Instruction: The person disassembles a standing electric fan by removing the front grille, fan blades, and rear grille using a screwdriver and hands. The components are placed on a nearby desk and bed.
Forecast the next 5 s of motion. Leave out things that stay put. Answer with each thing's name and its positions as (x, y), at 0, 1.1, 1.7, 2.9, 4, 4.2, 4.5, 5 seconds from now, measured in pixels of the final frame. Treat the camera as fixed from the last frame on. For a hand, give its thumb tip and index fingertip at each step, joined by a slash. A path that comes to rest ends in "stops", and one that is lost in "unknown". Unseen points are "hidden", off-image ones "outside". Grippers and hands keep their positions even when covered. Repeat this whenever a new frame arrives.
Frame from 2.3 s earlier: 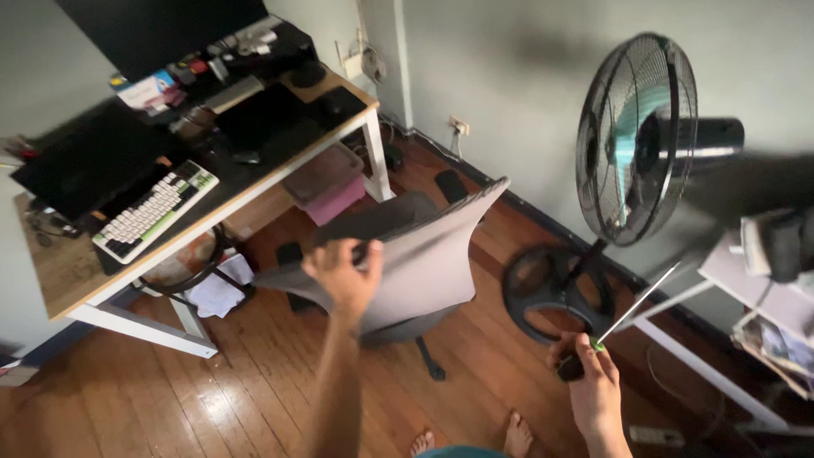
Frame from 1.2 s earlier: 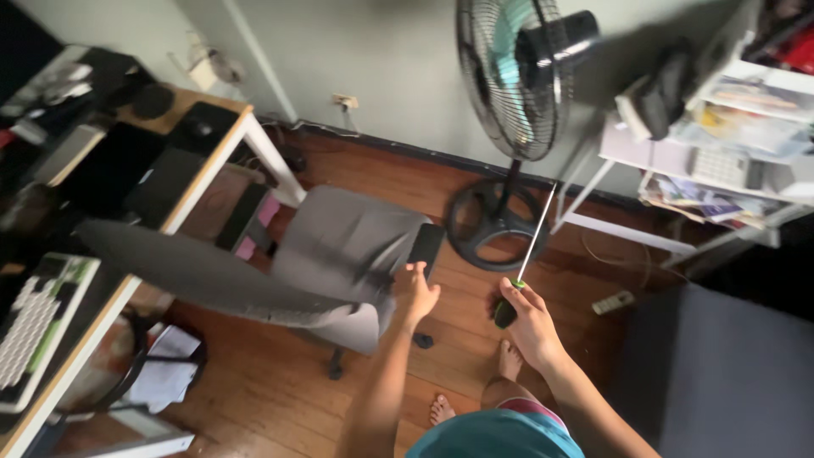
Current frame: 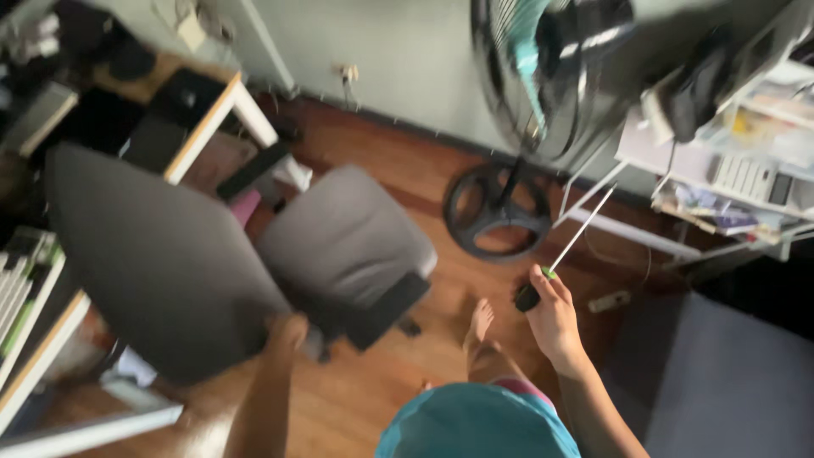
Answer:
gray office chair: (261, 261) (373, 72) hidden hidden hidden hidden hidden hidden
screwdriver with black and green handle: (560, 260) (592, 17) (561, 87) (550, 70) (581, 75) (592, 78) (561, 56) (556, 57)
black wire front fan grille: (500, 64) (498, 43) (488, 53) (480, 86) stops
black standing fan with teal blades: (534, 76) (523, 36) (510, 54) (496, 92) stops
left hand: (327, 345)/(313, 332) outside outside outside outside outside outside outside
right hand: (538, 270)/(527, 276) (586, 31)/(596, 17) (565, 104)/(586, 84) (543, 98)/(566, 82) (582, 96)/(600, 104) (595, 93)/(599, 116) (554, 87)/(579, 79) (550, 86)/(578, 76)

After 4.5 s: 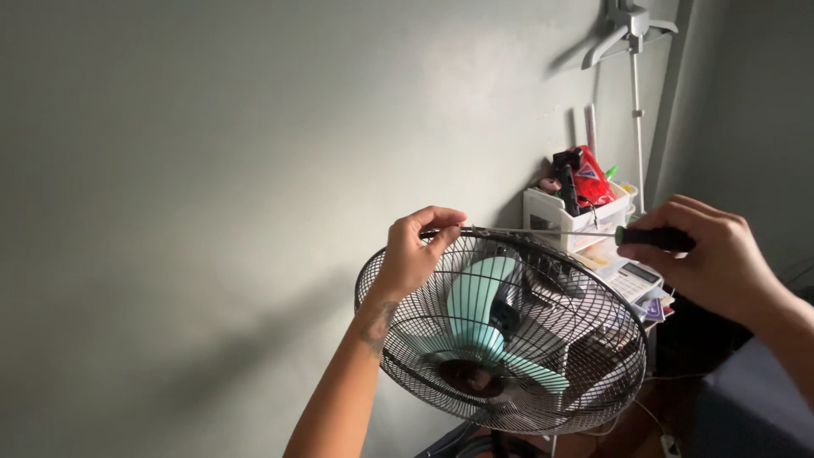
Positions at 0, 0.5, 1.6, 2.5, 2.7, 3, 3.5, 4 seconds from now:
left hand: (461, 227)/(466, 221) (455, 239)/(447, 217) (457, 235)/(452, 227) (456, 233)/(455, 225) (457, 233)/(456, 225) (457, 234)/(457, 227) (458, 234)/(456, 224) (457, 230)/(453, 219)

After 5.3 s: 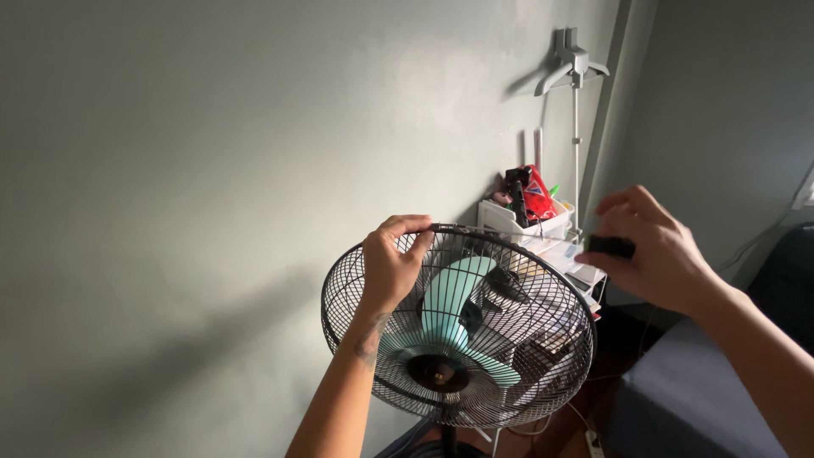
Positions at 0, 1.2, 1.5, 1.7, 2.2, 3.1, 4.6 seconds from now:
screwdriver with black and green handle: (553, 240) (547, 236) (546, 237) (546, 238) (591, 202) (433, 194) (546, 248)
left hand: (429, 232)/(431, 224) (427, 233)/(429, 226) (427, 232)/(429, 225) (426, 231)/(428, 224) (462, 276)/(426, 259) (453, 264)/(430, 254) (446, 274)/(424, 221)
right hand: (579, 260)/(593, 238) (588, 261)/(591, 243) (578, 260)/(593, 233) (578, 258)/(588, 245) (595, 242)/(609, 238) (450, 216)/(474, 220) (569, 260)/(572, 263)

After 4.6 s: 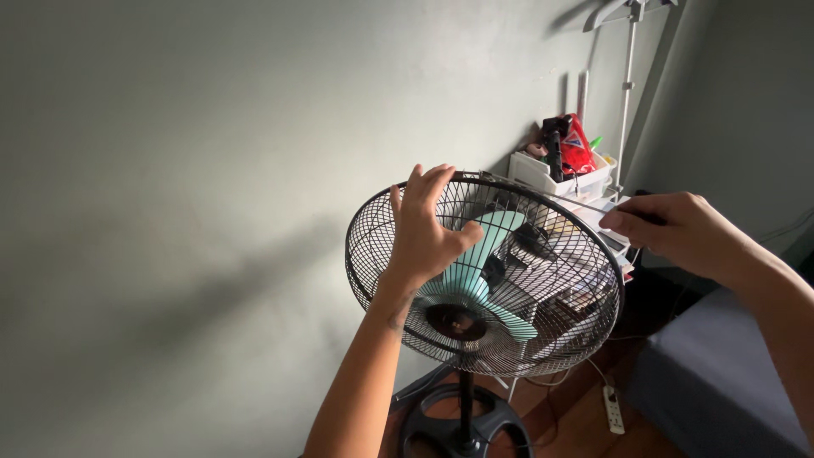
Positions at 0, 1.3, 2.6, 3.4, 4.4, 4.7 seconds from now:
screwdriver with black and green handle: (582, 206) (581, 212) (587, 196) (586, 191) (493, 138) (452, 155)
left hand: (470, 229)/(451, 171) (470, 227)/(447, 172) (469, 227)/(448, 171) (471, 230)/(448, 170) (464, 231)/(430, 203) (471, 225)/(436, 199)
right hand: (607, 220)/(610, 223) (612, 218)/(601, 236) (624, 200)/(620, 212) (610, 208)/(630, 201) (508, 174)/(517, 164) (472, 184)/(488, 175)

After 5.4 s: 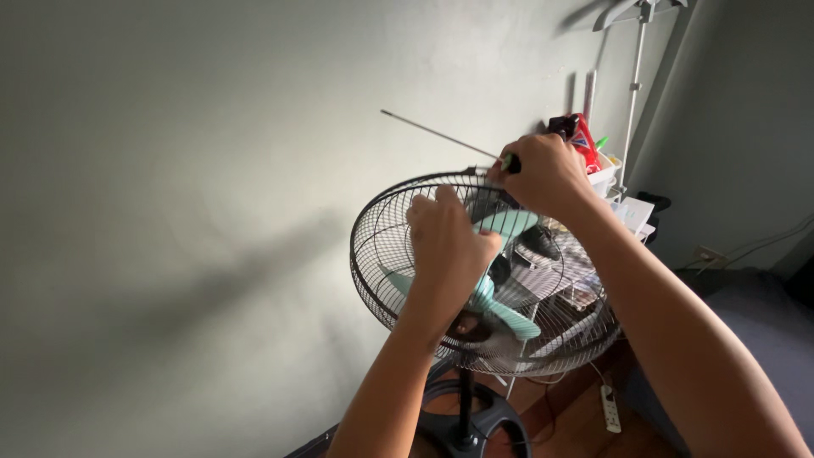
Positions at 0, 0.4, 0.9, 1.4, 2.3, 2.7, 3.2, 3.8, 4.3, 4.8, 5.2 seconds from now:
screwdriver with black and green handle: (468, 146) (473, 144) (526, 256) (591, 420) outside outside outside outside stops
black wire front fan grille: (480, 290) (462, 313) (460, 323) (635, 397) outside outside outside (803, 328) stops
left hand: (482, 236)/(448, 212) (466, 263)/(432, 229) (456, 278)/(421, 246) (543, 398)/(513, 358) outside (762, 417)/(742, 406) (740, 388)/(715, 378) (735, 412)/(713, 424) outside outside (443, 281)/(418, 263)
right hand: (495, 173)/(506, 170) (501, 166)/(511, 159) (524, 286)/(525, 266) outside/(656, 427) outside outside outside outside outside (723, 400)/(756, 393) (605, 283)/(621, 273)

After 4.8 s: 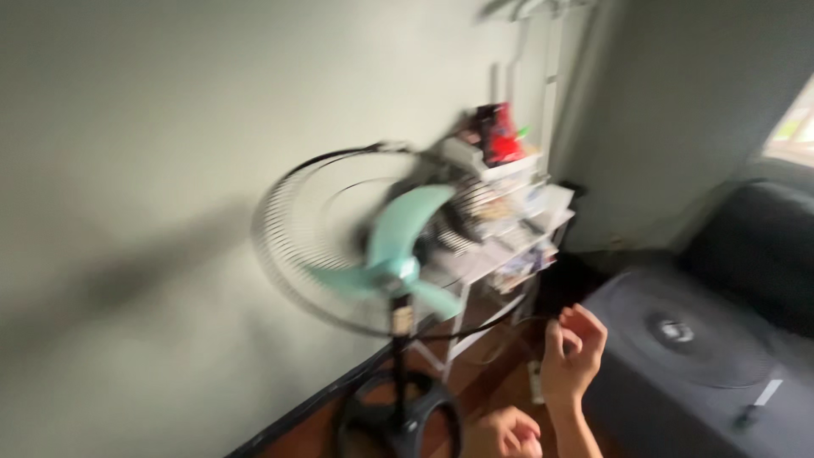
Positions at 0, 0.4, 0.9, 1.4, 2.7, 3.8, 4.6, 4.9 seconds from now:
black standing fan with teal blades: (397, 270) (397, 270) (369, 228) (374, 216) (362, 214) stops
small pale fan blade cap: (392, 281) (392, 281) (392, 281) (392, 281) (369, 232) (355, 229) (371, 230) (371, 231)
left hand: (522, 395)/(518, 388) (271, 290)/(242, 276) (223, 249)/(236, 245) (235, 294)/(243, 289) (339, 279)/(317, 233) (333, 274)/(319, 236) stops
right hand: (551, 327)/(575, 315) (429, 254)/(442, 240) (415, 281)/(435, 263) (430, 254)/(455, 231) (374, 247)/(389, 228) (360, 238)/(383, 226) (377, 237)/(395, 236) (384, 221)/(385, 237)

